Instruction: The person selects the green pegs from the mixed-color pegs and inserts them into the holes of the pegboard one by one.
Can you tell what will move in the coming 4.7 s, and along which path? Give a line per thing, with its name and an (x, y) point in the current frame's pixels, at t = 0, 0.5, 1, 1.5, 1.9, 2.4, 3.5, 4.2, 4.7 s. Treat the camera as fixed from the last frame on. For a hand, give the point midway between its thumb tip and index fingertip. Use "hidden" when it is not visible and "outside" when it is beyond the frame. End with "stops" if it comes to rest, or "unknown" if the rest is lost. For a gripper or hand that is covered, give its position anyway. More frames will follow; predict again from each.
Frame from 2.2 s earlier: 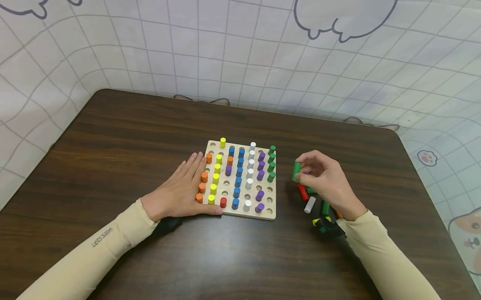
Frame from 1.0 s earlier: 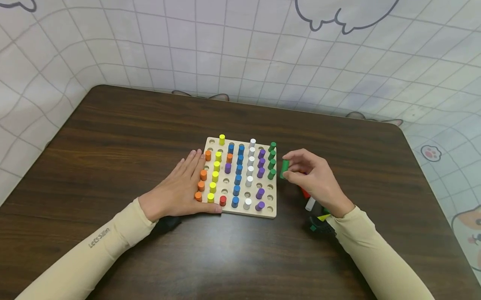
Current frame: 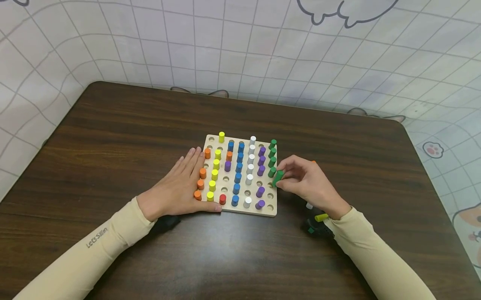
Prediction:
right hand: (275, 177) (273, 179) (271, 180) (272, 180) (274, 178) (279, 172) (301, 165) (315, 169) (316, 176)

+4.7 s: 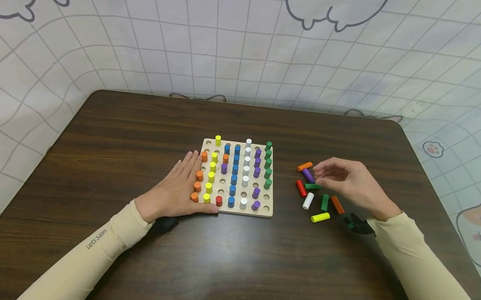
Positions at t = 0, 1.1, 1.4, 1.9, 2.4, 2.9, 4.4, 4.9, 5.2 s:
right hand: (311, 177) (309, 183) (309, 185) (311, 187) (310, 190) (310, 191) (311, 184) (308, 183) (304, 184)

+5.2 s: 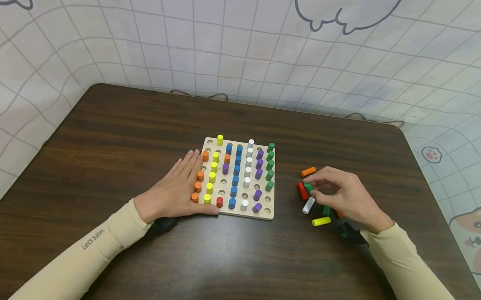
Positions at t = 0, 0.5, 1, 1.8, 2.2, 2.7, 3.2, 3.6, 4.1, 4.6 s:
green peg: (309, 188) (299, 191) (289, 193) (278, 196) (275, 195) (272, 196) (271, 197) stops
right hand: (306, 187) (296, 190) (287, 191) (276, 195) (273, 194) (271, 195) (269, 196) (269, 195) (283, 191) (298, 185)

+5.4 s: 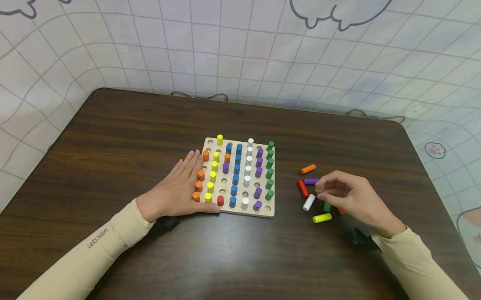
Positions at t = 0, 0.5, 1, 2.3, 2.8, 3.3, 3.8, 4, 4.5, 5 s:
green peg: (327, 207) (327, 207) (327, 207) (327, 199) (327, 199) (329, 194) (330, 190) (331, 188) (322, 192) (311, 191)
right hand: (313, 191) (318, 195) (322, 196) (318, 201) (318, 200) (319, 194) (323, 190) (324, 190) (320, 193) (311, 190)

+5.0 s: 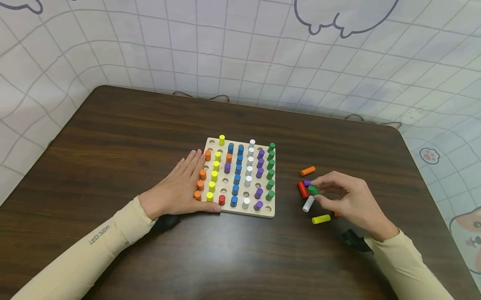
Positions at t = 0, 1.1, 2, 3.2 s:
green peg: (314, 192) (291, 192) (275, 196) (272, 206)
right hand: (311, 192) (288, 194) (274, 197) (270, 205)

